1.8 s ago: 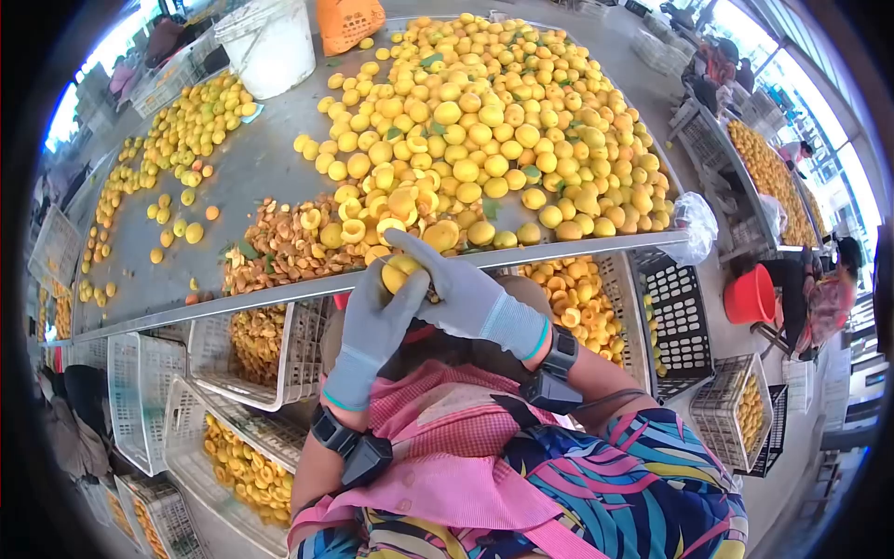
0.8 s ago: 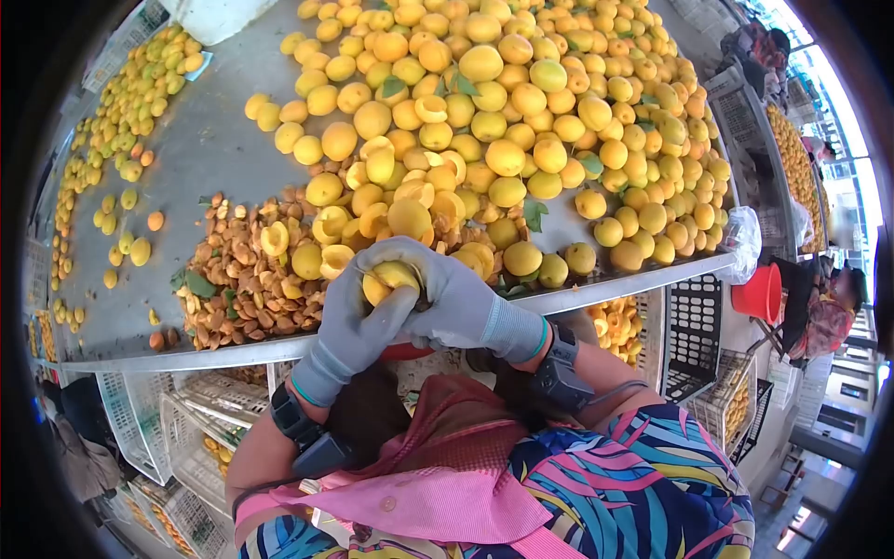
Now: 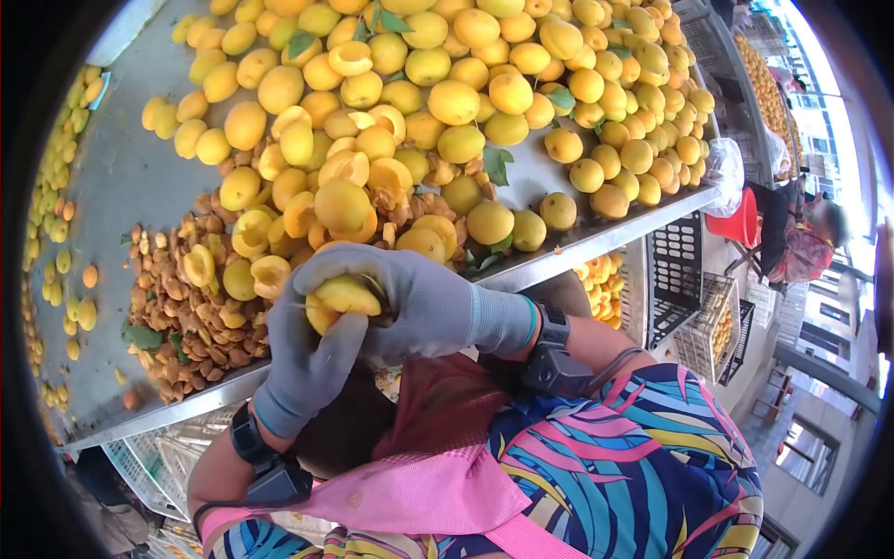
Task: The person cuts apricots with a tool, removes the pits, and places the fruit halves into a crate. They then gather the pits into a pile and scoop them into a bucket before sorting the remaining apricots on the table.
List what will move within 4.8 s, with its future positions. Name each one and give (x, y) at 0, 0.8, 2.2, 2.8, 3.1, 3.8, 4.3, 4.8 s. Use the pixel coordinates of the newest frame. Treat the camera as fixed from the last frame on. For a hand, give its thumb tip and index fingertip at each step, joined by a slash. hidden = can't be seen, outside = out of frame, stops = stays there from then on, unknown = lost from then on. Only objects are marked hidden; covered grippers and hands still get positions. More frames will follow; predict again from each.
red-handled curved pitting knife: (380, 296) (411, 333) hidden (378, 331) (358, 303) (424, 305) (464, 349) hidden
yellow apricot, main piece: (335, 305) (360, 313) (317, 352) (325, 352) (306, 318) (326, 301) (335, 315) (319, 328)
yellow apricot half: (351, 293) (373, 299) (324, 336) (351, 331) (324, 294) (385, 296) (438, 222) (408, 224)
left hand: (355, 316)/(352, 263) (393, 338)/(349, 278) (365, 347)/(343, 319) (361, 358)/(345, 310) (342, 328)/(324, 269) (303, 314)/(333, 276) (340, 350)/(296, 269) (343, 346)/(303, 274)
right hand: (347, 357)/(304, 292) (399, 358)/(391, 254) (352, 376)/(279, 319) (362, 378)/(294, 322) (340, 349)/(281, 265) (360, 372)/(339, 284) (411, 271)/(412, 191) (391, 283)/(441, 156)

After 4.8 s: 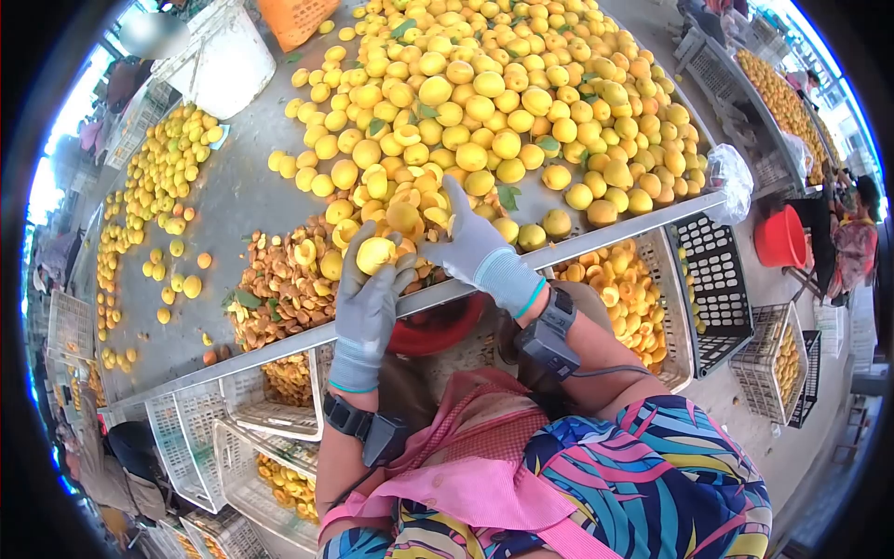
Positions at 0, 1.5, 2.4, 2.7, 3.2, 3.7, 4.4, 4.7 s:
red-handled curved pitting knife: hidden (405, 204) (453, 160) (466, 161) (488, 157) (469, 155) (350, 226) (379, 188)
yellow apricot, main piece: (376, 254) (380, 273) (378, 281) (384, 280) (391, 271) (396, 274) (420, 275) (427, 275)
left hand: (386, 260)/(373, 229) (406, 275)/(394, 252) (416, 285)/(394, 265) (422, 281)/(396, 264) (432, 271)/(403, 256) (435, 276)/(404, 254) (442, 285)/(436, 261) (449, 285)/(439, 260)
right hand: (424, 248)/(454, 181) (385, 208)/(390, 151) (415, 155)/(409, 197) (421, 158)/(412, 192) (429, 157)/(418, 177) (415, 167)/(404, 173) (329, 246)/(349, 243) (348, 208)/(354, 226)

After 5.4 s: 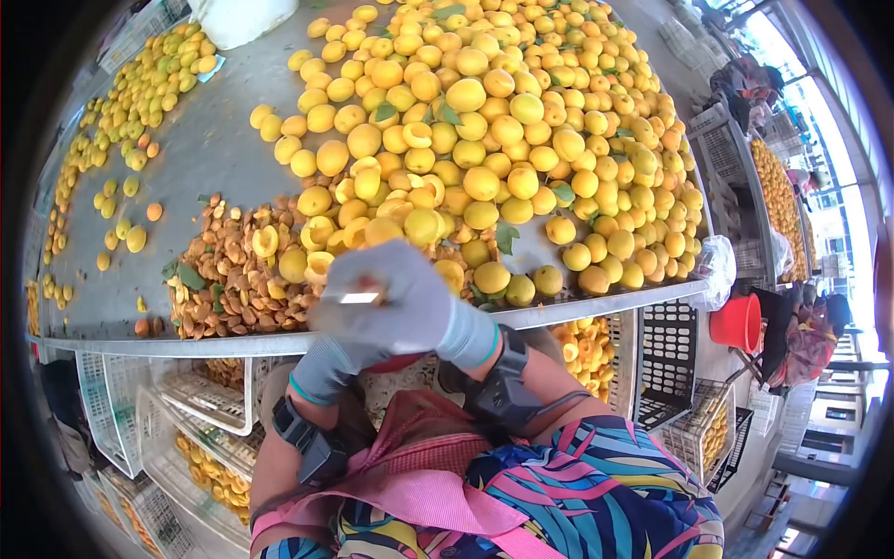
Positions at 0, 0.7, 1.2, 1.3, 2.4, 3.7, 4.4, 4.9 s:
red-handled curved pitting knife: (363, 293) (398, 203) (306, 312) (289, 330) (374, 263) (386, 258) (490, 235) (501, 271)
yellow apricot, main piece: (401, 310) (398, 309) hidden hidden (338, 282) (342, 286) (360, 289) (371, 308)
left hand: (414, 321)/(417, 284) (395, 297)/(394, 282) (400, 307)/(394, 278) (397, 304)/(392, 276) (389, 303)/(335, 238) (309, 263)/(345, 250) (377, 297)/(371, 256) (406, 318)/(395, 283)
right hand: (318, 331)/(333, 309) (357, 214)/(351, 234) (291, 331)/(306, 305) (290, 341)/(296, 313) (349, 246)/(336, 257) (354, 275)/(354, 249) (453, 214)/(434, 197) (406, 262)/(410, 240)

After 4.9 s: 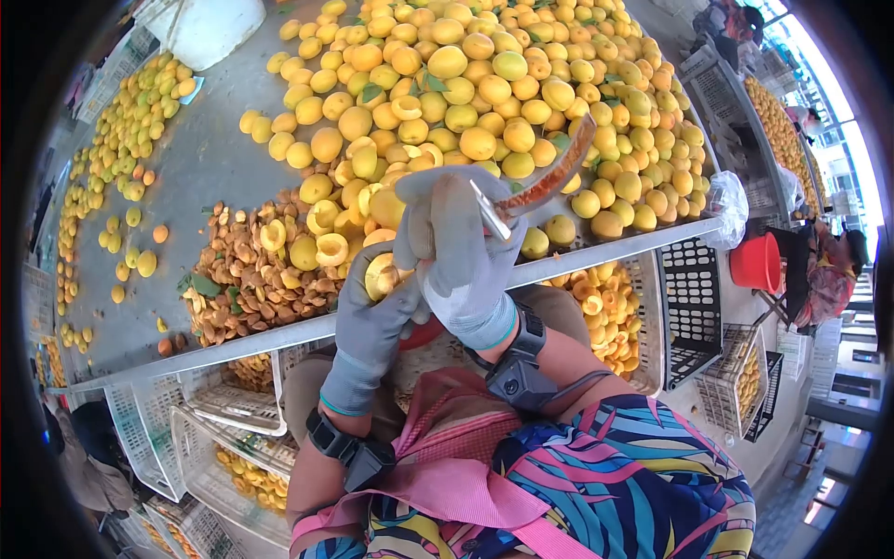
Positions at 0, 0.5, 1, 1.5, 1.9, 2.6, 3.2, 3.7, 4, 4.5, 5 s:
red-handled curved pitting knife: (503, 210) (448, 188) (476, 170) (443, 218) (399, 237) (514, 183) (489, 234) (491, 235) (437, 225) (434, 257) (427, 242)
yellow apricot, main piece: (383, 275) (384, 286) (404, 299) (409, 300) (404, 304) (388, 280) (414, 304) (401, 291) (409, 305) (394, 308) (358, 287)
left hand: (418, 280)/(404, 248) (421, 286)/(407, 259) (440, 312)/(440, 280) (384, 263)/(420, 279) (383, 268)/(414, 274) (352, 248)/(407, 246) (424, 290)/(388, 242) (412, 280)/(373, 235) (392, 274)/(383, 245) (417, 301)/(414, 258) (306, 262)/(333, 222)
right hand: (407, 215)/(407, 193) (390, 196)/(375, 214) (454, 156)/(451, 243) (404, 204)/(400, 246) (371, 251)/(370, 254) (527, 130)/(480, 173) (420, 222)/(414, 231) (413, 237)/(417, 233) (365, 242)/(385, 248) (358, 270)/(385, 275) (392, 235)/(388, 226)

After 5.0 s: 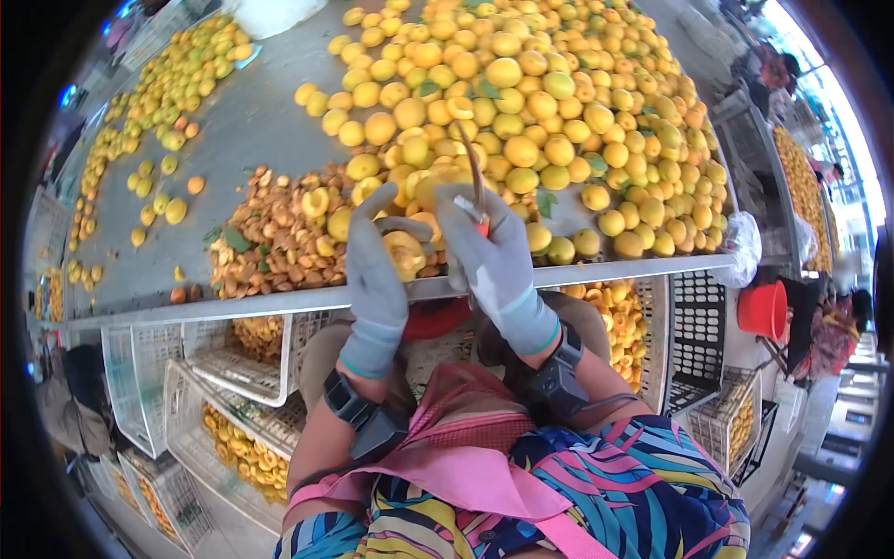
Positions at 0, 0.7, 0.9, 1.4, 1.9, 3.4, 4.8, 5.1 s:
red-handled curved pitting knife: (481, 219) (442, 313) (435, 327) (446, 312) (569, 240) (564, 219) stops
yellow apricot, main piece: (404, 254) (388, 319) (385, 334) (359, 337) (387, 373) (354, 271) (383, 291) (356, 267)
pair of yellow apricot halves: hidden hidden hidden hidden hidden hidden (370, 274) (357, 245)
left hand: (363, 219)/(388, 193) (373, 295)/(367, 264) (350, 306)/(388, 295) (325, 326)/(349, 308) (369, 357)/(385, 342) (337, 250)/(357, 236) (343, 254)/(381, 235) (319, 227)/(351, 221)
right hand: (448, 209)/(442, 203) (410, 330)/(402, 295) (404, 336)/(393, 313) (414, 292)/(410, 285) (590, 221)/(585, 210) (456, 200)/(454, 174) (391, 288)/(387, 238) (454, 179)/(450, 139)

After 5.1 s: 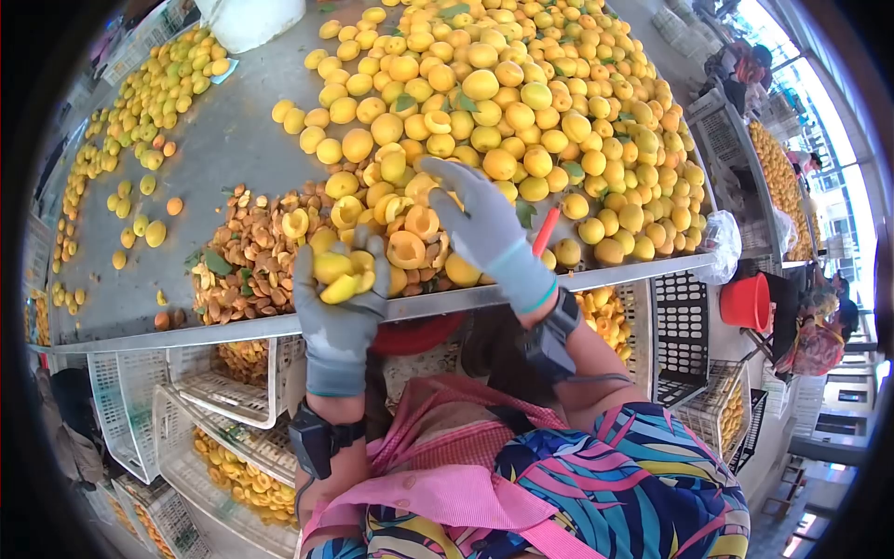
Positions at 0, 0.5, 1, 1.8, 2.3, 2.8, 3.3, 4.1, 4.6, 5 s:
yellow apricot, main piece: (339, 289) (311, 273) (291, 291) (315, 302) (342, 302) (349, 274) (308, 283) (288, 279) stops
pair of yellow apricot halves: (339, 267) (312, 250) (290, 269) (316, 277) (353, 273) (326, 261) (303, 251) (282, 249) stops
orange-yellow apricot halves: hidden hidden hidden (406, 201) (367, 216) (330, 221) (301, 226) (278, 227) stops
orange apricot half: hidden hidden hidden hidden hidden hidden hidden (430, 157) (422, 167) (451, 183)
left hand: (301, 250)/(332, 243) (277, 234)/(303, 229) (254, 258)/(280, 236) (279, 255)/(316, 228) (322, 257)/(351, 223) (365, 259)/(364, 219) (271, 237)/(295, 213) (251, 238)/(273, 214) stops
right hand: (435, 198)/(429, 157) (435, 200)/(433, 177) (390, 221)/(383, 194) (410, 212)/(400, 188) (370, 229)/(362, 205) (312, 275)/(302, 201) (396, 178)/(380, 148) (420, 162)/(418, 148) (429, 160)/(426, 156) (440, 194)/(449, 176)

